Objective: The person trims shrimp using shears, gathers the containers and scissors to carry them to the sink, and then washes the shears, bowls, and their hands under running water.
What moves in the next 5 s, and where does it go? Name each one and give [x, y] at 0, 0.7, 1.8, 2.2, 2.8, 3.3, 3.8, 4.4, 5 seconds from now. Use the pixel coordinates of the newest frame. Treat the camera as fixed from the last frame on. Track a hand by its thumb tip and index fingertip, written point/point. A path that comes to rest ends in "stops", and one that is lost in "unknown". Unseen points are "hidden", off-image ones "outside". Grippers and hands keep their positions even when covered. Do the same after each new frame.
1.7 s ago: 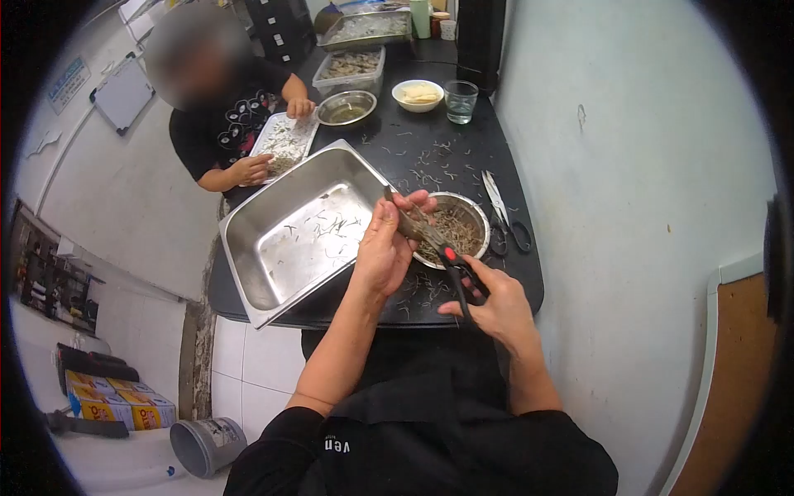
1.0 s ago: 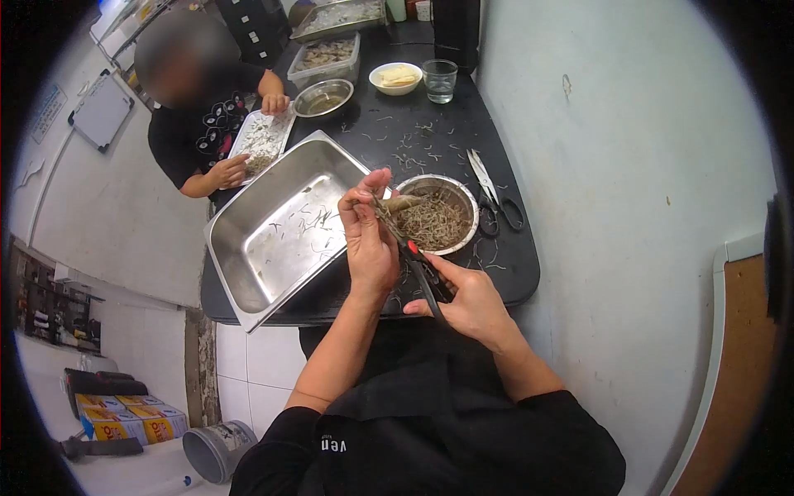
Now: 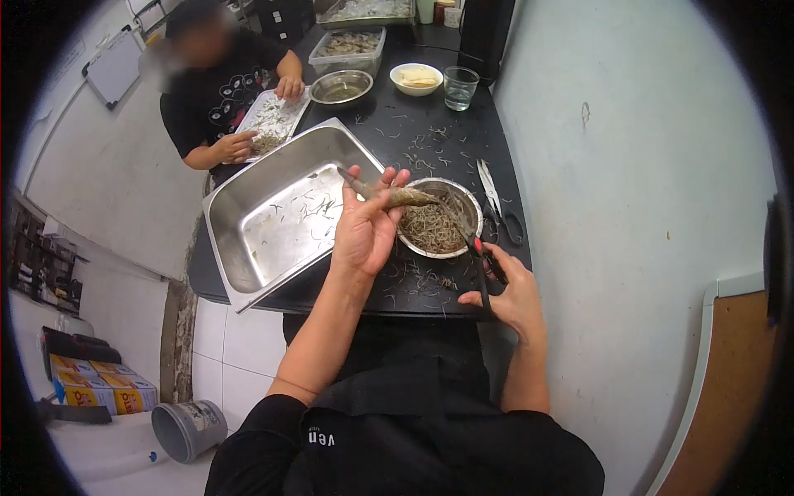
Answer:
raw shrimp: [395, 196] [384, 207] [391, 221] [392, 221] [398, 223] [397, 224] [396, 223] [400, 228] [388, 227]
black shears with red pivot: [476, 244] [458, 240] [460, 259] [456, 259] [457, 255] [461, 252] stops
left hand: [384, 190]/[361, 166] [403, 219]/[381, 169] [356, 179]/[371, 176] [365, 182]/[377, 179] [382, 190]/[393, 187] [378, 186]/[390, 183] [381, 187]/[393, 185] [386, 191]/[397, 187] [373, 179]/[388, 180]
right hand: [461, 301]/[489, 243] [470, 274]/[482, 234] [462, 302]/[478, 248] [462, 295]/[480, 246] [481, 281]/[481, 242] [485, 281]/[482, 248] [467, 298]/[481, 247] [487, 281]/[480, 250] [462, 296]/[481, 240]

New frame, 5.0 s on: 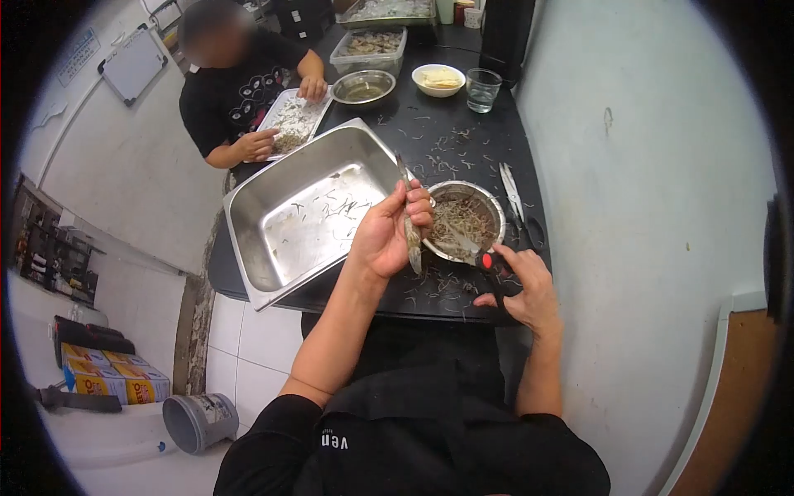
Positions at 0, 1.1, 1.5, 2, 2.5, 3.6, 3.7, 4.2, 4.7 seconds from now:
raw shrimp: [412, 231] [419, 241] [411, 239] [372, 216] [387, 239] [395, 237] [398, 237] [406, 239] [409, 239]
black shears with red pivot: [486, 260] [465, 259] [483, 253] [488, 244] [462, 261] [461, 266] [465, 267] [490, 257] [467, 266]
left hand: [397, 182]/[413, 183] [406, 197]/[420, 202] [395, 196]/[410, 199] [351, 182]/[363, 181] [372, 197]/[386, 193] [386, 209]/[400, 209] [389, 209]/[403, 207] [394, 205]/[406, 201] [396, 207]/[405, 203]
right hand: [483, 301]/[504, 245] [491, 280]/[482, 243] [497, 276]/[492, 244] [477, 271]/[502, 222] [479, 284]/[480, 239] [496, 287]/[480, 249] [498, 288]/[482, 251] [493, 288]/[502, 247] [505, 283]/[490, 246]

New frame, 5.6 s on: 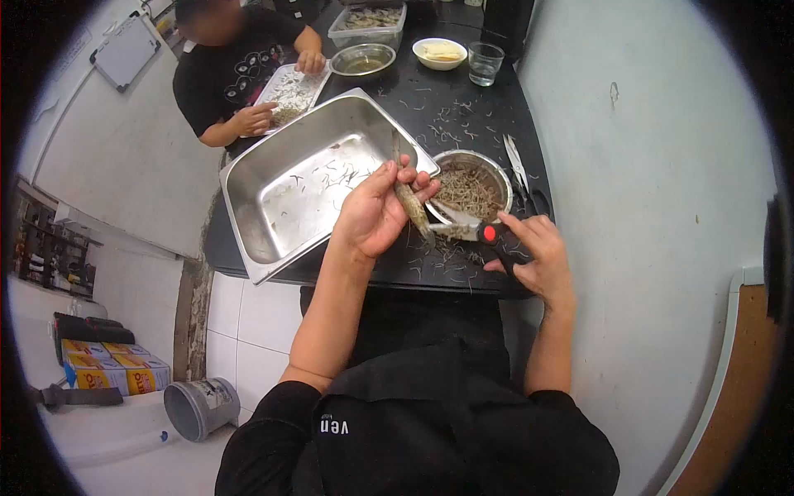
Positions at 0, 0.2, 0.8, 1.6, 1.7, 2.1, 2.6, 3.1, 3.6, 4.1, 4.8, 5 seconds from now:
raw shrimp: [411, 202] [405, 204] [396, 198] [303, 199] [306, 203] [334, 205] [350, 211] [333, 204] [299, 121] [293, 75] [265, 121] [265, 121]
black shears with red pivot: [489, 232] [477, 231] [483, 227] [516, 208] [486, 230] [430, 249] [434, 238] [454, 247] [497, 225] [514, 217] [525, 226] [530, 228]
left hand: [391, 163]/[408, 160] [388, 165]/[406, 162] [376, 167]/[389, 162] [267, 160]/[288, 171] [272, 163]/[293, 173] [296, 157]/[323, 168] [314, 163]/[341, 168] [312, 157]/[326, 158] [273, 100]/[283, 101] [293, 50]/[286, 48] [462, 237]/[501, 208] [442, 213]/[469, 183]
right hand: [496, 265]/[506, 213] [500, 255]/[497, 210] [514, 248]/[501, 208] [505, 249]/[523, 211] [480, 273]/[492, 224] [446, 279]/[449, 229] [469, 262]/[456, 230] [458, 283]/[466, 230] [492, 265]/[510, 215] [510, 260]/[532, 215] [539, 274]/[562, 224] [543, 278]/[567, 230]

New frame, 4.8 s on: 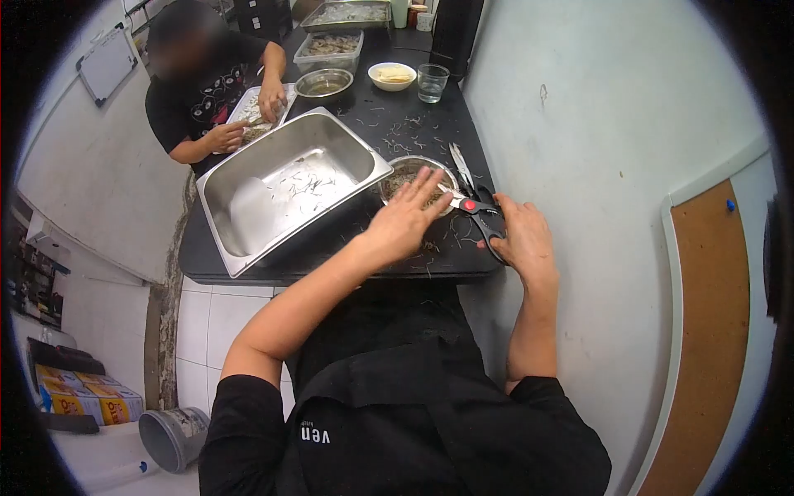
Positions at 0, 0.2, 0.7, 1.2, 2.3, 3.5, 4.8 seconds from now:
black shears with red pivot: [469, 205] [475, 209] [468, 185] [454, 144] [415, 102] [317, 358] [413, 127]
rectangular steel pan: [289, 186] [289, 186] [289, 186] [289, 186] [289, 186] [289, 189] [270, 203]
left hand: [416, 220]/[447, 192] [397, 203]/[418, 176] [397, 210]/[407, 182] [375, 220]/[369, 212] [200, 182]/[207, 170] [193, 211]/[202, 208] [190, 210]/[189, 213]
right hand: [487, 244]/[501, 199] [492, 247]/[506, 204] [493, 226]/[505, 187] [483, 186]/[498, 155] [486, 200]/[504, 191] [384, 418]/[433, 399] [442, 253]/[486, 235]

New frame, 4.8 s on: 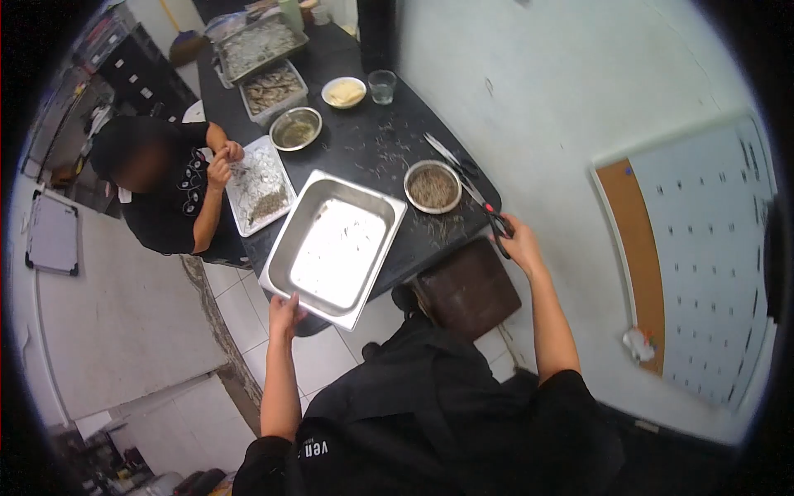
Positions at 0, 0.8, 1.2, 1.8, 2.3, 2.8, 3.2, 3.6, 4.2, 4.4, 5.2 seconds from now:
black shears with red pivot: [488, 208] [415, 111] [413, 112] [405, 107] stops
black-handled steel scissors: [453, 159] [453, 159] [453, 159] [451, 146] [446, 103] [419, 81] [419, 81] [419, 81] [397, 107] [393, 107] [345, 131]
rectangular steel pan: [334, 248] [332, 255] [332, 255] [331, 255] [330, 254] [329, 256] [305, 279] [315, 244] stops
steel bowl of shrimp trimmings: [433, 187] [433, 187] [433, 187] [433, 187] [433, 187] [433, 187] [433, 187] [432, 187] [428, 194] [419, 197] [342, 202]
left hand: [296, 293]/[291, 295] [296, 294]/[290, 296] [297, 290]/[292, 292] [298, 289]/[293, 292] [298, 290]/[293, 292] [299, 291]/[295, 297] [272, 311]/[267, 317] [425, 201]/[407, 196] [418, 200]/[411, 196] [408, 203]/[400, 199] [341, 216]/[335, 211]
right hand: [493, 237]/[505, 215] [432, 128]/[428, 109] [431, 123]/[425, 111] [463, 171]/[461, 152] [456, 137]/[453, 123] [440, 125]/[436, 119] [461, 179]/[455, 167] [453, 146]/[452, 136] [406, 133]/[406, 120] [406, 129]/[405, 110] [409, 165]/[400, 152]

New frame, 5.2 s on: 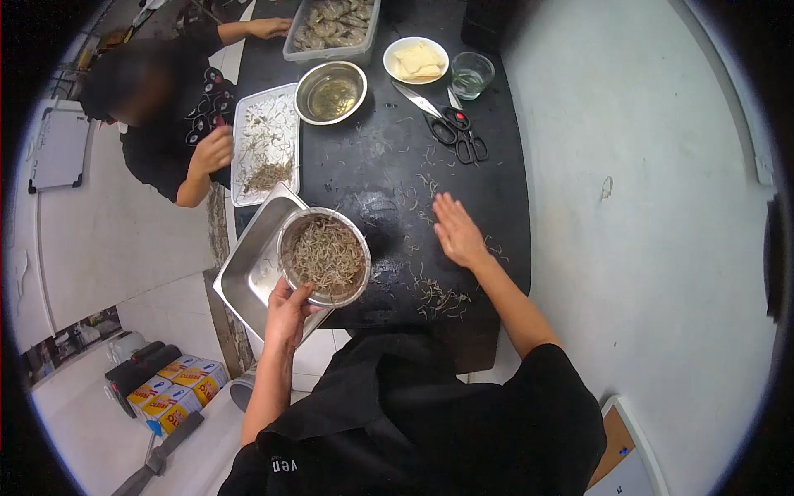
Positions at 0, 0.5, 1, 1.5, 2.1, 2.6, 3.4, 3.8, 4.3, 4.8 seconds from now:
black shears with red pivot: [462, 120] [465, 106] [474, 107] stops
rectangular steel pan: [270, 267] [270, 267] [270, 267] [270, 267] [270, 267] [270, 267] [270, 267] [270, 267] [290, 283] [274, 296]
steel bowl of shrimp trimmings: [324, 257] [319, 267] [303, 270] [299, 273] [311, 295] [368, 360] [384, 323] [378, 329] [348, 334] [295, 342]
left hand: [308, 286]/[308, 269] [302, 293]/[300, 279] [290, 298]/[288, 284] [288, 302]/[286, 288] [294, 323]/[293, 308] [341, 377]/[342, 360] [366, 340]/[364, 324] [361, 350]/[359, 336] [333, 356]/[329, 344] [288, 363]/[286, 354]
right hand: [441, 222]/[440, 198] [465, 120]/[468, 108] [421, 222]/[418, 201] [415, 182]/[413, 161] [454, 267]/[458, 244] [443, 296]/[468, 279] [381, 319]/[372, 302] [383, 320]/[381, 300] [334, 316]/[346, 304] [309, 324]/[310, 321]

